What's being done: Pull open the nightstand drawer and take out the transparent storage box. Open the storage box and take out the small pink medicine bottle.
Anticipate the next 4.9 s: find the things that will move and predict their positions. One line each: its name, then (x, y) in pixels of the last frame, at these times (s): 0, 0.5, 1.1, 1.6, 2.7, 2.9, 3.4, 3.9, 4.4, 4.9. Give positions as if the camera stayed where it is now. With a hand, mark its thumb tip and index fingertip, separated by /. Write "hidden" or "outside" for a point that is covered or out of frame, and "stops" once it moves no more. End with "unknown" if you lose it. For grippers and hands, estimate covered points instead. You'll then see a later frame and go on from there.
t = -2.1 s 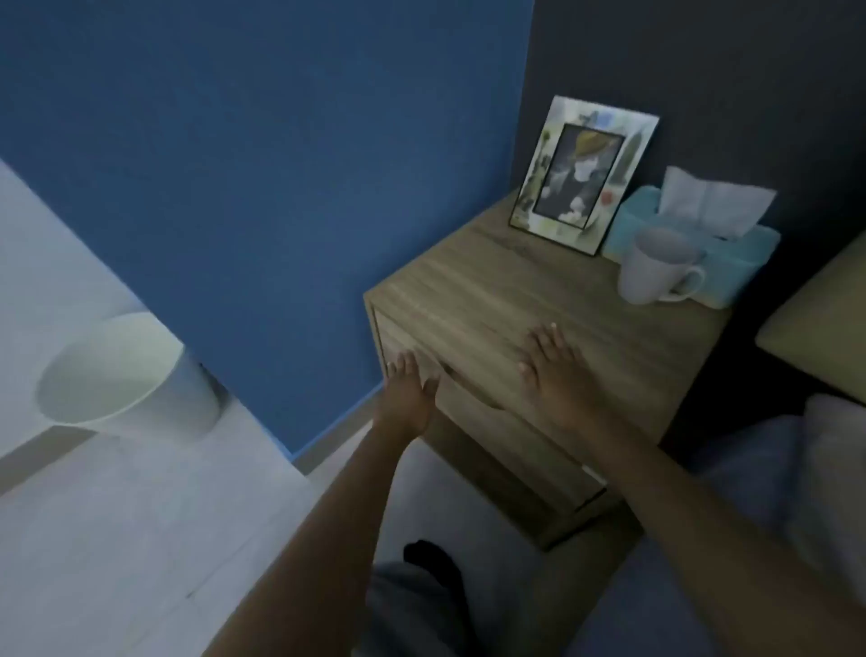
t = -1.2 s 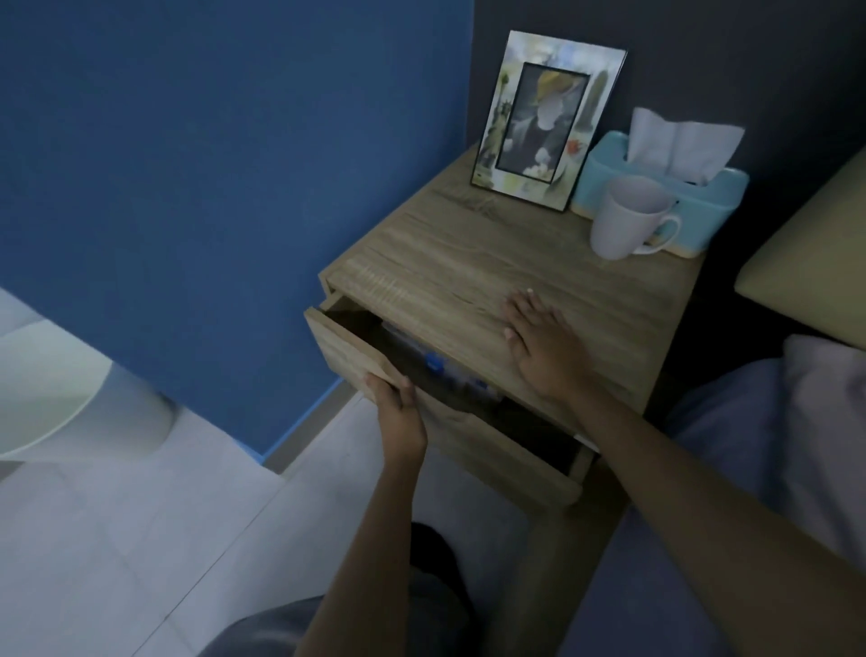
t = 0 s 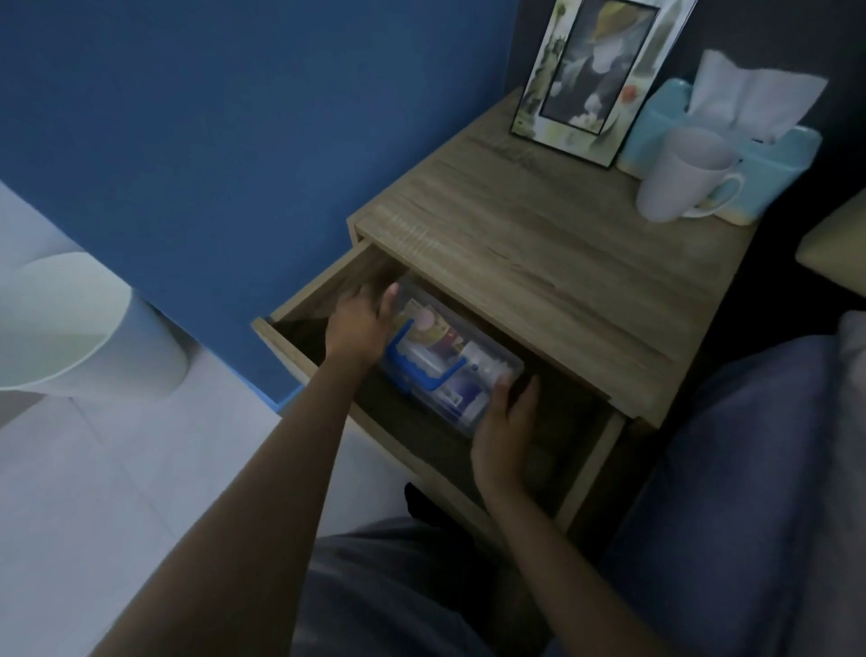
transparent storage box with blue handle: (440, 359) (430, 349) (438, 232) (505, 183) (509, 166) (509, 168) (507, 174) (519, 160) (510, 171) (511, 171)
round pink cap: (424, 320) (424, 320) (424, 320) (424, 320) (424, 320) (424, 320) (424, 320) (424, 320) (424, 320) (477, 304)
left hand: (393, 284)/(384, 295) (383, 277)/(371, 312) (322, 153)/(321, 197) (423, 144)/(416, 184) (515, 164)/(524, 231) (514, 172)/(527, 229) (481, 226)/(469, 218) (441, 159)/(413, 158) (442, 149)/(418, 140) (500, 141)/(457, 130)
right hand: (498, 381)/(523, 360) (481, 374)/(492, 365) (548, 196)/(513, 225) (577, 146)/(562, 152) (586, 131)/(570, 131) (586, 132)/(571, 130) (590, 128)/(573, 136) (646, 75)/(602, 80) (603, 61)/(569, 93) (601, 136)/(569, 145)

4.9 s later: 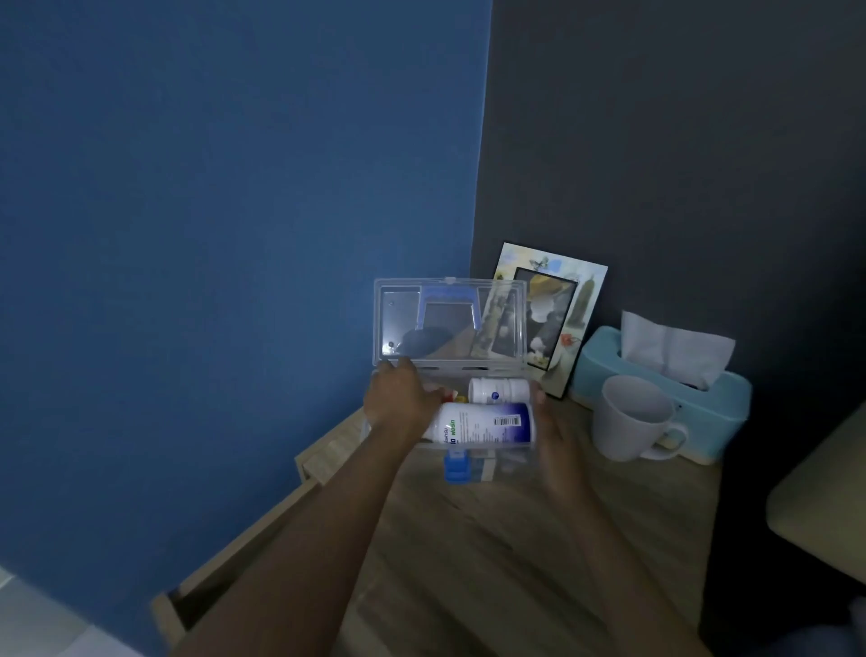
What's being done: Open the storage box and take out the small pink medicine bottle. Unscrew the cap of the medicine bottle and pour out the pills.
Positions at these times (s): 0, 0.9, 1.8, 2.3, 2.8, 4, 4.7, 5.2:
round pink cap: (456, 444) (525, 559) (536, 600) (536, 596) (539, 596) (541, 591) (531, 581) (537, 583)
small clear pill container: hidden hidden hidden (544, 594) (547, 595) (566, 587) (579, 599) (577, 592)
left hand: (448, 387)/(410, 373) (525, 564)/(535, 545) (519, 571)/(534, 595) (533, 582)/(546, 587) (532, 581)/(547, 570) (538, 576)/(557, 584) (540, 612)/(529, 557) (545, 604)/(539, 559)
right hand: (536, 395)/(509, 398) (534, 561)/(527, 525) (545, 597)/(533, 559) (547, 590)/(531, 554) (549, 589)/(535, 554) (584, 580)/(562, 547) (574, 604)/(574, 578) (569, 606)/(573, 566)

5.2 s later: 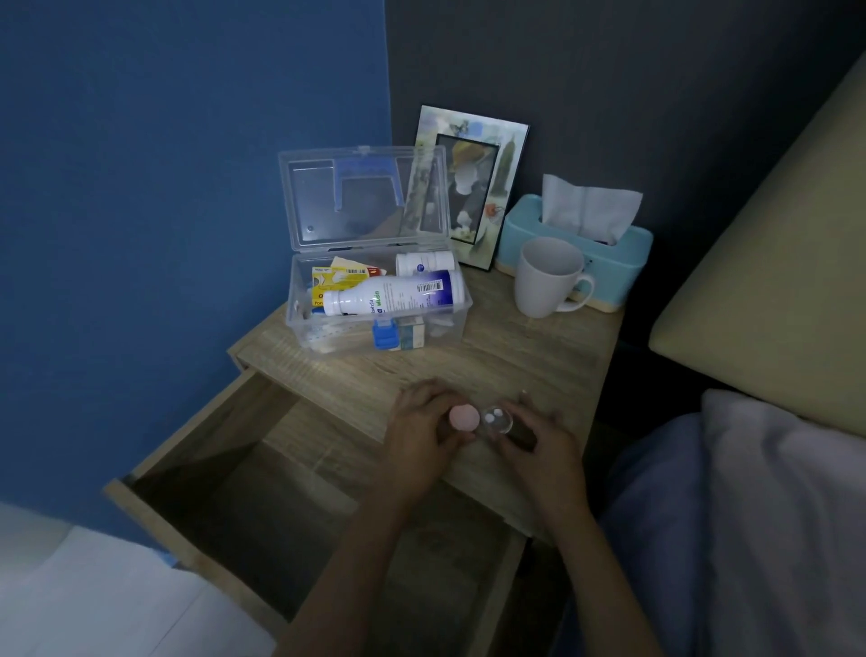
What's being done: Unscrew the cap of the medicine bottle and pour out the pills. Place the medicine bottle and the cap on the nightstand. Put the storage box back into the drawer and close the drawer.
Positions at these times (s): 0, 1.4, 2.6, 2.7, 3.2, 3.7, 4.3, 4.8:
white mug: (547, 278) (551, 293) (545, 356) stops
left hand: (470, 433)/(465, 401) (436, 421)/(434, 388) (340, 299)/(315, 274) (322, 291)/(287, 276) (272, 263)/(292, 273) (313, 273)/(323, 288) (383, 328)/(404, 359) (378, 299)/(397, 330)
right hand: (490, 430)/(494, 402) (600, 290)/(577, 304) (487, 192)/(474, 208) (445, 178)/(448, 187) (475, 156)/(459, 178) (448, 261)/(459, 252) (450, 264)/(443, 265) (452, 265)/(444, 262)

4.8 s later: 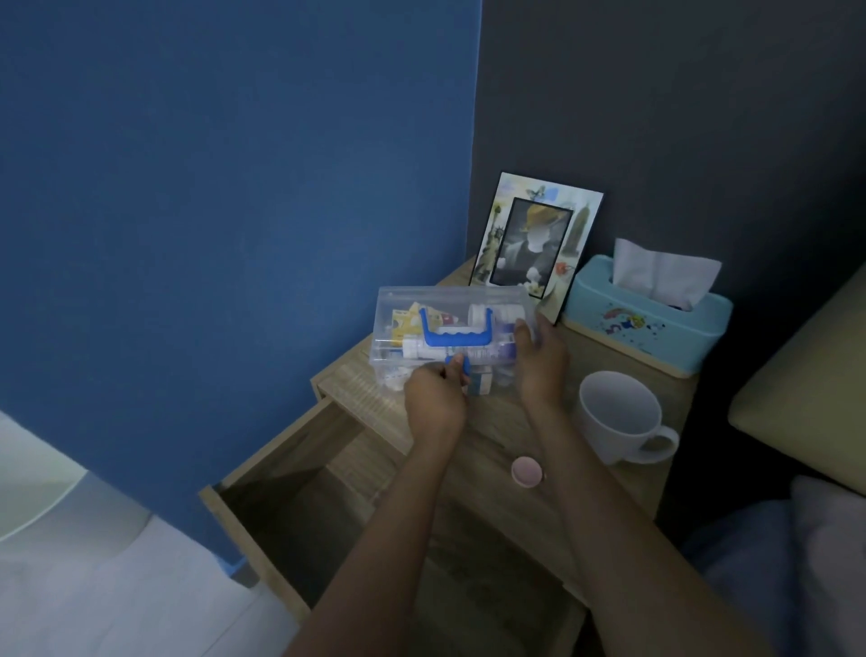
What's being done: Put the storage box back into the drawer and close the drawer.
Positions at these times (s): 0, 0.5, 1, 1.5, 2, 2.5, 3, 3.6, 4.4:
wooden nightstand drawer: (372, 555) (372, 555) (372, 555) (372, 555) (372, 555) (372, 555) (372, 555) (371, 634) (409, 508)
transparent storage box with blue handle: (453, 340) (453, 340) (457, 337) (414, 381) (339, 501) (359, 523) (373, 524) (359, 539) hidden
left hand: (452, 347)/(467, 377) (449, 338)/(466, 384) (389, 298)/(397, 318) (326, 325)/(338, 352) (261, 419)/(279, 419) (307, 442)/(315, 455) (327, 451)/(332, 468) (275, 500)/(219, 498) (307, 420)/(337, 412)
right hand: (523, 320)/(515, 317) (521, 320)/(514, 314) (514, 289)/(509, 313) (495, 339)/(480, 357) (431, 501)/(449, 483) (424, 552)/(442, 538) (432, 544)/(453, 536) (397, 473)/(432, 419) (406, 474)/(435, 427)

